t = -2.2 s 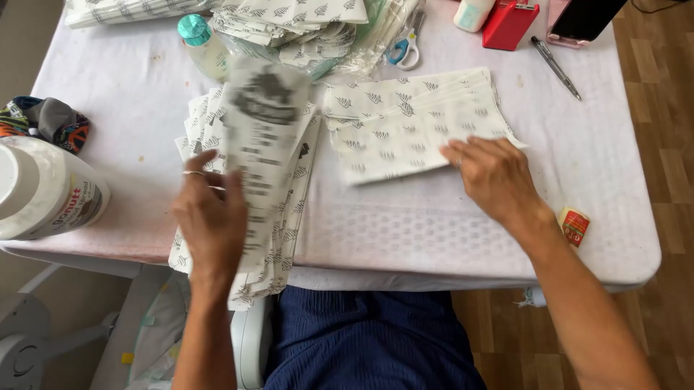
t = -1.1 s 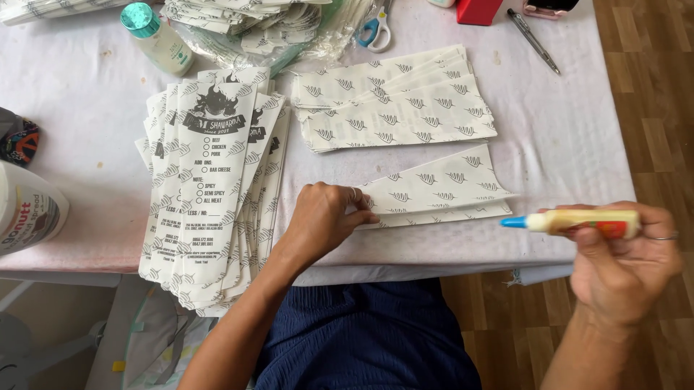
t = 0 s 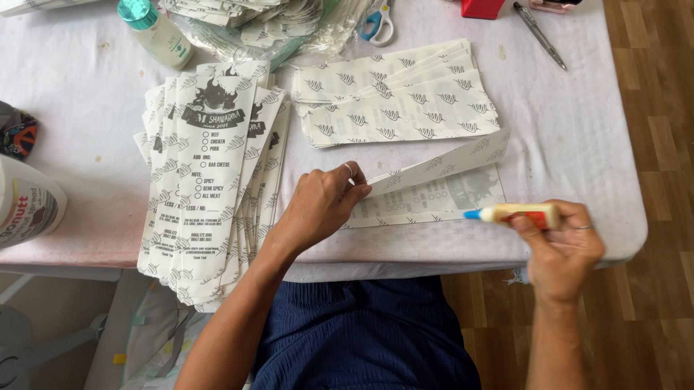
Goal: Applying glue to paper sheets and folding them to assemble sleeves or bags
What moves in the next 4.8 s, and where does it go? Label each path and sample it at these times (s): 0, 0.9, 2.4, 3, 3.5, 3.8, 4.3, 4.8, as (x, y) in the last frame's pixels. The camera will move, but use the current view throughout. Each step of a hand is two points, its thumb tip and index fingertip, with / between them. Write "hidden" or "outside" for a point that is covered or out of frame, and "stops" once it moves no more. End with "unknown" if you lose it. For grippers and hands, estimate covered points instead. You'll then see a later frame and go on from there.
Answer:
small glue bottle with blue tip: (517, 214) (553, 204) (559, 202) (559, 202) (559, 202) (559, 202) (559, 202) (537, 202)
printed paper sleeve: (423, 187) (416, 190) (413, 190) (411, 192) (392, 254) (199, 158) (212, 173) (212, 173)
printed paper sleeve: (406, 115) (406, 115) (406, 115) (406, 115) (372, 77) (370, 73) (392, 110) (425, 185)
left hand: (366, 188)/(356, 189) (368, 220)/(368, 218) (385, 217)/(377, 211) (399, 243)/(316, 182) (377, 257)/(374, 247) (167, 167)/(140, 142) (350, 187)/(349, 162) (387, 239)/(375, 187)
right hand: (517, 218)/(539, 211) (552, 192)/(574, 172) (453, 213)/(463, 146) (457, 200)/(466, 139) (428, 131)/(418, 102) (395, 131)/(376, 99) (419, 146)/(389, 133) (513, 189)/(511, 173)

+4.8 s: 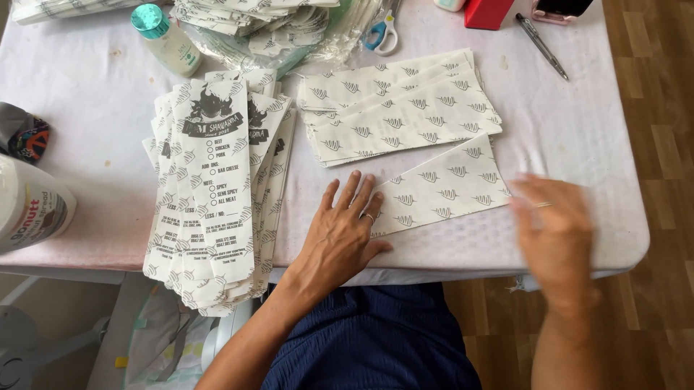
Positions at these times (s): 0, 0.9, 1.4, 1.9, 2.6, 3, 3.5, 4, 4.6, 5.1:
small glue bottle with blue tip: (539, 211) (501, 212) (567, 204) (433, 221) (555, 205) stops
printed paper sleeve: (428, 193) (430, 192) (429, 190) (426, 187) (423, 198) (419, 199) (418, 198) (412, 203) (419, 201) (420, 202)
left hand: (390, 246)/(378, 195) (371, 205)/(365, 209) (369, 202)/(364, 205) (368, 196)/(367, 194) (366, 231)/(375, 228) (374, 235)/(379, 229) (352, 250)/(382, 230) (349, 259)/(355, 237) (420, 258)/(366, 192) (425, 283)/(424, 209)
right hand: (515, 198)/(514, 182) (500, 218)/(520, 205) (569, 201)/(595, 198) (437, 226)/(451, 215) (554, 193)/(572, 172) (487, 221)/(483, 220) (465, 241)/(456, 217) (456, 226)/(448, 160) (455, 225)/(457, 155) (454, 215)/(463, 157)

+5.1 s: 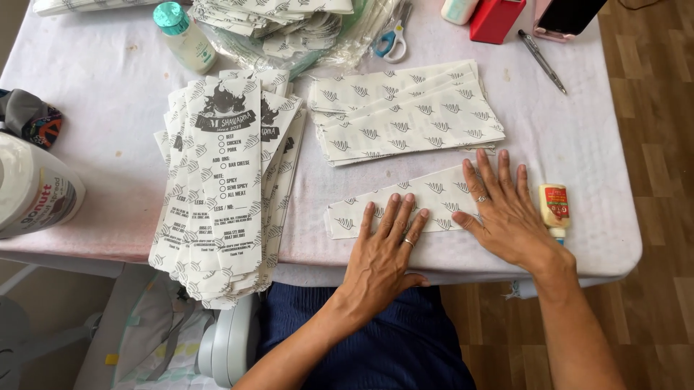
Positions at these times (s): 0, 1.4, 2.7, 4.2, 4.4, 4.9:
small glue bottle with blue tip: (555, 209) (556, 212) (547, 228) (573, 216) stops
printed paper sleeve: (423, 203) (229, 188) stops
printed paper sleeve: (413, 126) (427, 199) (434, 200) (423, 200) stops
left hand: (425, 283)/(427, 210) (381, 226)/(383, 212) (372, 197)/(367, 199) (378, 228)/(379, 232) (380, 227)/(381, 230) (351, 247)/(356, 230)
right hand: (455, 217)/(465, 162) (541, 216)/(564, 187) (543, 227)/(559, 226) (484, 225)/(482, 223) (485, 223)/(482, 223) (468, 230)/(466, 212)

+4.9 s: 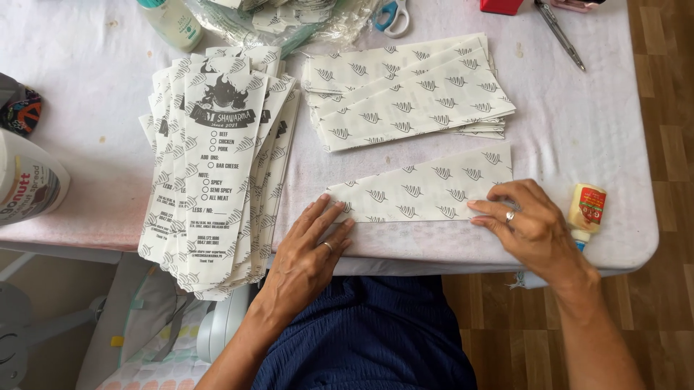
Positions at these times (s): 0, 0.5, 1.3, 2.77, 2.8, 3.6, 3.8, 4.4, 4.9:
small glue bottle with blue tip: (587, 211) (587, 211) (587, 211) (587, 211) (587, 211) (587, 211) (587, 211) (587, 211) (608, 214)
printed paper sleeve: (423, 190) (429, 190) (429, 190) (426, 195) (427, 195) (397, 203) (248, 172) (212, 172) (212, 172)
printed paper sleeve: (420, 106) (420, 106) (420, 106) (420, 106) (420, 106) (420, 106) (412, 105) (426, 191) (431, 184)
left hand: (347, 239)/(352, 221) (422, 196)/(416, 167) (434, 234)/(402, 174) (411, 226)/(411, 226) (411, 226)/(411, 226) (356, 242)/(357, 219) (223, 192)/(205, 167) (380, 219)/(384, 200) (383, 202)/(364, 217)
right hand: (473, 221)/(471, 202) (490, 218)/(479, 161) (426, 238)/(428, 163) (476, 225)/(473, 226) (475, 225)/(473, 226) (525, 157)/(525, 144) (453, 138)/(438, 106) (535, 199)/(532, 186) (579, 210)/(605, 201)

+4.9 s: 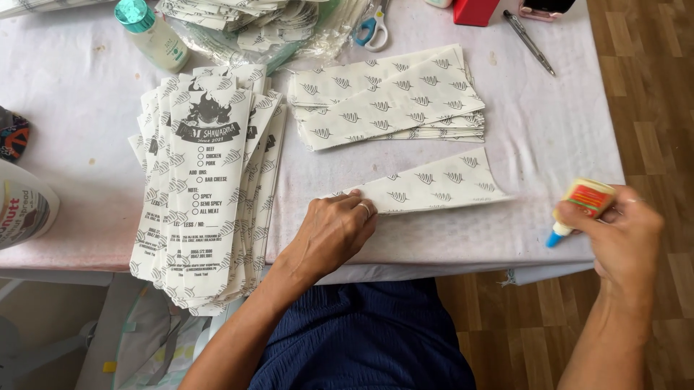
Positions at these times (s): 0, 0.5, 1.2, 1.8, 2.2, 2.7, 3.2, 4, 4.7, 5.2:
small glue bottle with blue tip: (582, 207) (515, 216) (551, 213) (373, 229) (548, 198) (558, 197) stops
left hand: (372, 208)/(355, 223) (371, 200)/(362, 204) (369, 192)/(357, 197) (362, 185)/(361, 188) (372, 226)/(368, 225) (372, 228)/(375, 226) (373, 227)/(376, 222) (361, 239)/(384, 226) (352, 226)/(365, 217) (387, 224)/(383, 187)
right hand: (559, 205)/(583, 195) (502, 220)/(521, 204) (545, 210)/(566, 207) (364, 229)/(375, 217) (550, 185)/(577, 164) (480, 216)/(474, 215) (480, 215)/(473, 214) (466, 219)/(461, 158) (470, 223)/(468, 147) (390, 272)/(387, 189)

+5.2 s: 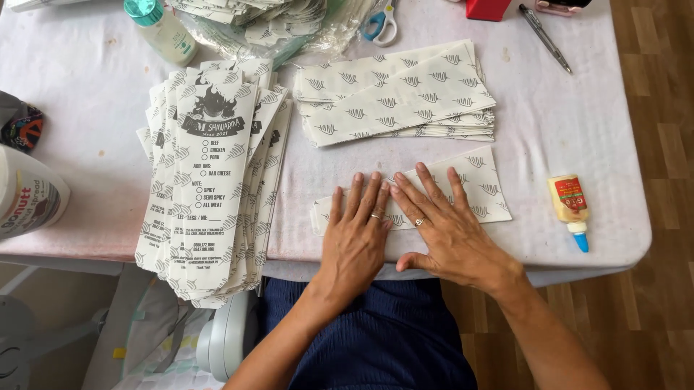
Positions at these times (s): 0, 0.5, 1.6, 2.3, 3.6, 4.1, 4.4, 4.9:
small glue bottle with blue tip: (570, 205) (570, 205) (570, 205) (602, 210) (492, 218) (356, 217) (541, 208) (559, 209)
printed paper sleeve: (418, 195) (419, 193) (206, 179) stops
printed paper sleeve: (401, 102) (401, 102) (405, 174) (428, 192) (422, 189) (426, 182) (415, 192) (415, 191)
left hand: (391, 222)/(388, 185) (388, 224)/(387, 183) (251, 185)/(260, 166) (376, 219)/(378, 203) (364, 185)/(362, 189) (363, 181)/(361, 183) (374, 221)/(373, 217) (369, 221)/(374, 223)
right hand: (392, 271)/(391, 186) (412, 298)/(426, 211) (441, 193)/(429, 186) (585, 216)/(609, 210) (489, 219)/(505, 216) (353, 220)/(364, 212) (547, 195)/(571, 190) (477, 217)/(473, 216)

